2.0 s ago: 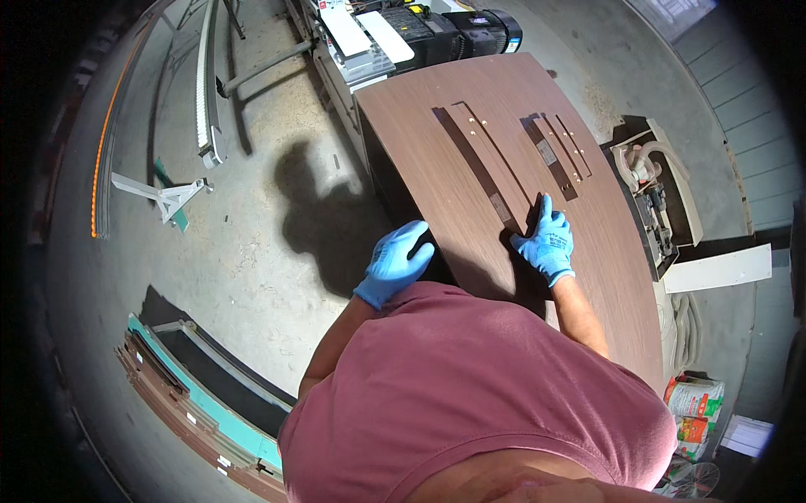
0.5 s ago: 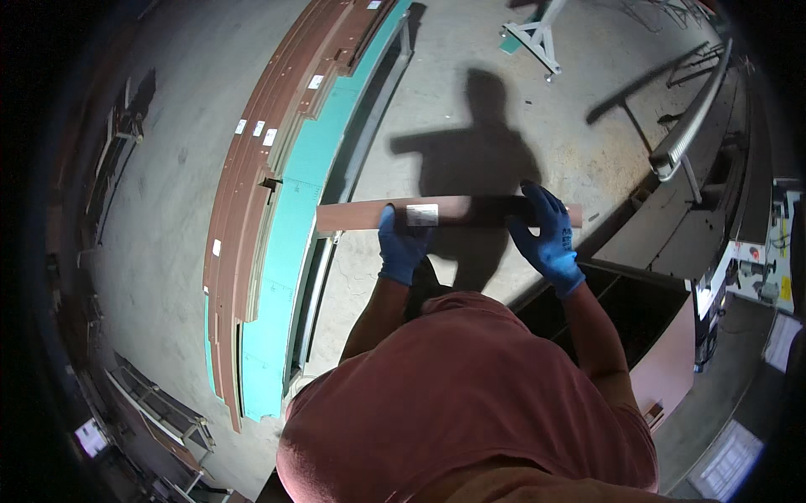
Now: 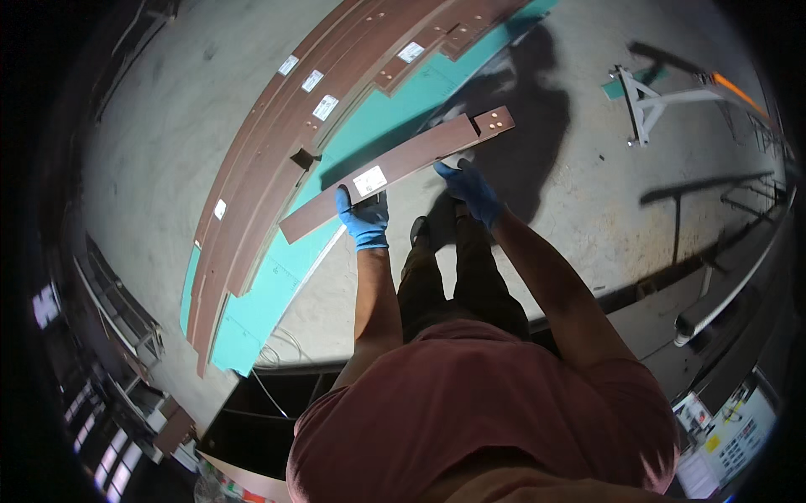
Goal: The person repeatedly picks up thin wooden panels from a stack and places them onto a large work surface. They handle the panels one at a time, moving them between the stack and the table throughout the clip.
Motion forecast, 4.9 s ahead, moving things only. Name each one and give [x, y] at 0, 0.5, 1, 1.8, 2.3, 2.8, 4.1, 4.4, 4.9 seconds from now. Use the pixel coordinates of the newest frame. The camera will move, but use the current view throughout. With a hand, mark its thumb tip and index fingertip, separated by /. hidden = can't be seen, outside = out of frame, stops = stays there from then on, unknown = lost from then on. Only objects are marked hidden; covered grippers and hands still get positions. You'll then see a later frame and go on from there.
bundle of brown wooden panels: [401, 163] [336, 171] [327, 174] [333, 162] [330, 149] [563, 389] stops
long plain brown panel: hidden hidden hidden hidden hidden [652, 426] [588, 471] [572, 479] [577, 477]
left hand: [338, 193]/[350, 179] [295, 211]/[304, 196] [288, 214]/[302, 204] [298, 199]/[307, 201] [292, 192]/[298, 183] [333, 180]/[342, 191] [511, 308]/[499, 294] [530, 310]/[520, 297] [522, 336]/[512, 331]
right hand: [443, 169]/[445, 163] [352, 147]/[354, 148] [339, 148]/[338, 150] [467, 223]/[470, 231] [475, 300]/[483, 295] [499, 323]/[499, 319] [538, 465]/[548, 477] [523, 477]/[526, 484] [528, 475]/[536, 484]

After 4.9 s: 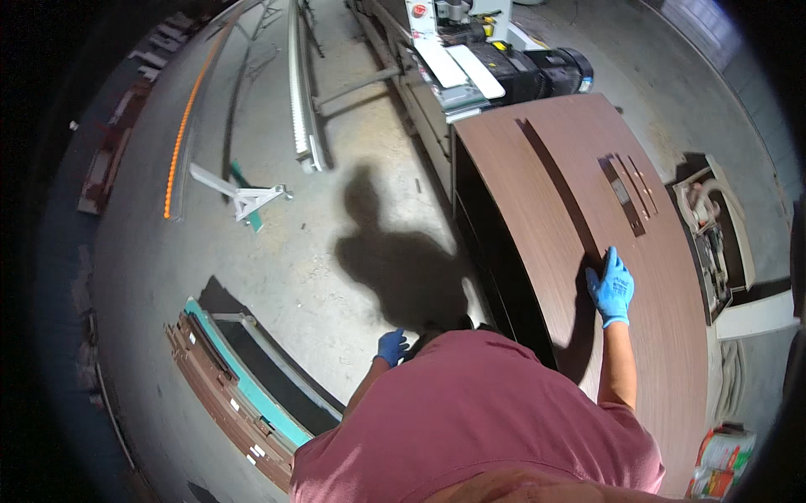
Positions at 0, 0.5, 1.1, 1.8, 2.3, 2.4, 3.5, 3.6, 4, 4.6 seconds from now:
long plain brown panel: [568, 191] [562, 172] [565, 170] [571, 174] [558, 172] [558, 173] [566, 205] stops
short brown panel with label and holes: hidden hidden hidden [471, 87] [471, 87] [471, 87] [495, 124] [506, 146] [529, 191] [556, 190]
left hand: [398, 327]/[402, 333] [398, 330]/[402, 337] [422, 332]/[421, 335] [418, 333]/[420, 341] [418, 315]/[418, 319] [418, 317]/[417, 321] [403, 322]/[405, 326] [407, 316]/[407, 321] [443, 277]/[442, 276] [414, 322]/[412, 327]
right hand: [592, 269]/[611, 246] [583, 227]/[594, 223] [585, 222]/[596, 221] [585, 226]/[596, 225] [582, 228]/[593, 225] [580, 229]/[594, 221] [508, 176]/[523, 155] [519, 209]/[537, 182] [544, 254]/[556, 245] [570, 258]/[582, 250]

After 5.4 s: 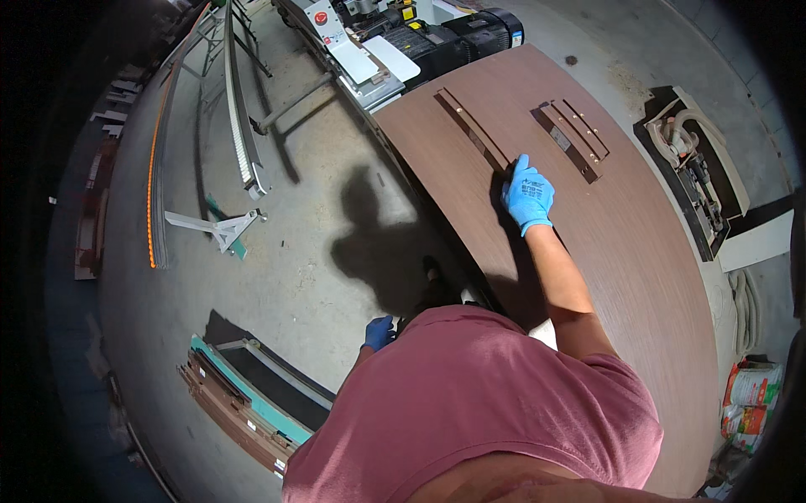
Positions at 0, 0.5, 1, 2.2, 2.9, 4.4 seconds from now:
long plain brown panel: [509, 165] [514, 169] [525, 183] [525, 183] [525, 183] hidden
short brown panel with label and holes: [475, 135] [480, 141] [501, 164] stops
long brown panel with label and holes: hidden [363, 72] [363, 72] [473, 128] [541, 166] [522, 172]
right hand: [507, 183]/[524, 160] [514, 189]/[529, 171] [449, 163]/[458, 129] [516, 230]/[530, 220] [575, 230]/[585, 224] [524, 211]/[548, 178]

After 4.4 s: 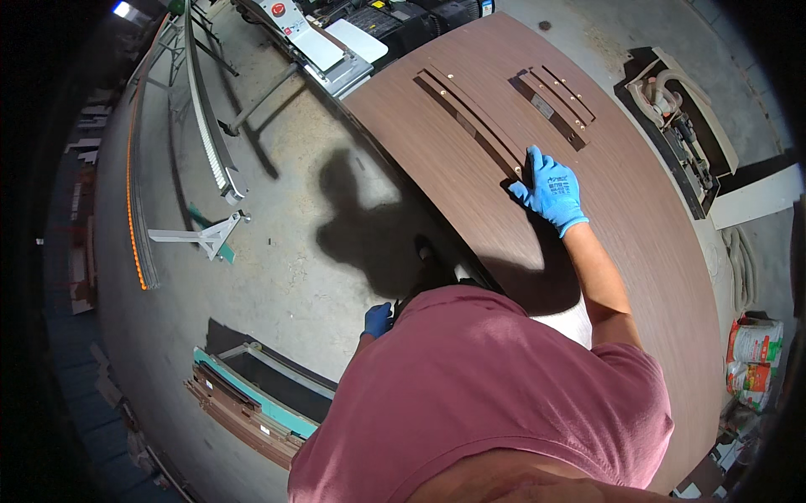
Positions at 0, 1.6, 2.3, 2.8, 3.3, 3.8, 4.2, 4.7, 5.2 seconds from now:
long brown panel with label and holes: [506, 145] [515, 162] [515, 162] hidden hidden hidden hidden hidden hidden
long brown wooden panel: hidden [387, 114] [473, 155] [479, 149] [528, 129] [524, 134] [526, 142] [534, 147] hidden
right hand: [512, 185]/[534, 148] [417, 163]/[433, 129] [532, 242]/[538, 219] [543, 244]/[553, 229] [582, 191]/[587, 180] [580, 209]/[576, 186] [583, 208]/[576, 191] [562, 172]/[569, 151] [506, 168]/[523, 138]

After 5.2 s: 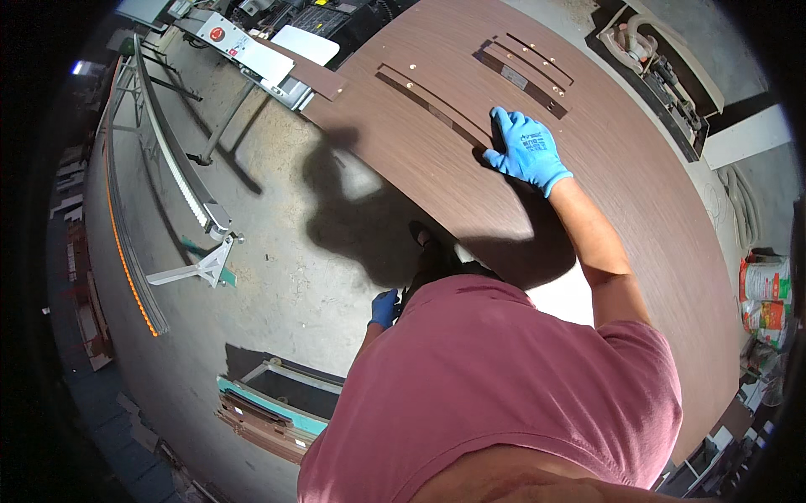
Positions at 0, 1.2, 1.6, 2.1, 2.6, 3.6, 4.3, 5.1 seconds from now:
short brown panel with label and holes: [435, 111] [435, 111] [435, 111] [435, 111] [435, 111] [419, 108] [329, 242] [286, 439]
long brown wooden panel: [290, 60] [355, 122] [385, 131] [535, 116] [511, 120] hidden hidden hidden
left hand: [395, 286]/[395, 289] [391, 277]/[392, 278] [392, 273]/[394, 276] [396, 287]/[396, 291] [397, 279]/[398, 283] [409, 291]/[410, 297] [397, 324]/[402, 325] [372, 443]/[371, 434]
right hand: [487, 151]/[500, 116] [419, 206]/[436, 155] [471, 210]/[477, 201] [585, 175]/[595, 169] [571, 170]/[576, 161] [481, 132]/[482, 74] [411, 224]/[374, 188] [314, 435]/[303, 423]

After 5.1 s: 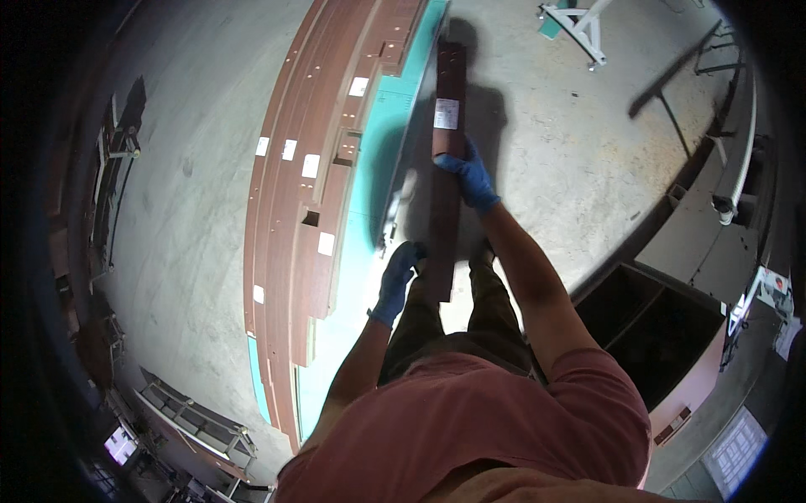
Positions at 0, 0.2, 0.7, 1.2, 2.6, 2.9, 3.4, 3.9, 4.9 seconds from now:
short brown panel with label and holes: [448, 103] [392, 106] [372, 125] [363, 126] hidden hidden hidden hidden hidden
narrow brown wooden panel: hidden hidden hidden hidden hidden hidden [753, 343] [753, 343] [733, 357]
left hand: [406, 258]/[408, 244] [372, 249]/[371, 240] [368, 244]/[354, 241] [361, 242]/[341, 237] [414, 264]/[404, 253] [465, 282]/[454, 278] [576, 320]/[570, 310] [566, 303]/[556, 298] [573, 302]/[563, 294]
right hand: [439, 160]/[449, 132] [384, 150]/[397, 130] [357, 155]/[382, 138] [353, 157]/[385, 145] [622, 332]/[631, 333] [662, 383]/[673, 389] [666, 395]/[669, 401] [666, 394]/[671, 400] [701, 355]/[703, 360]

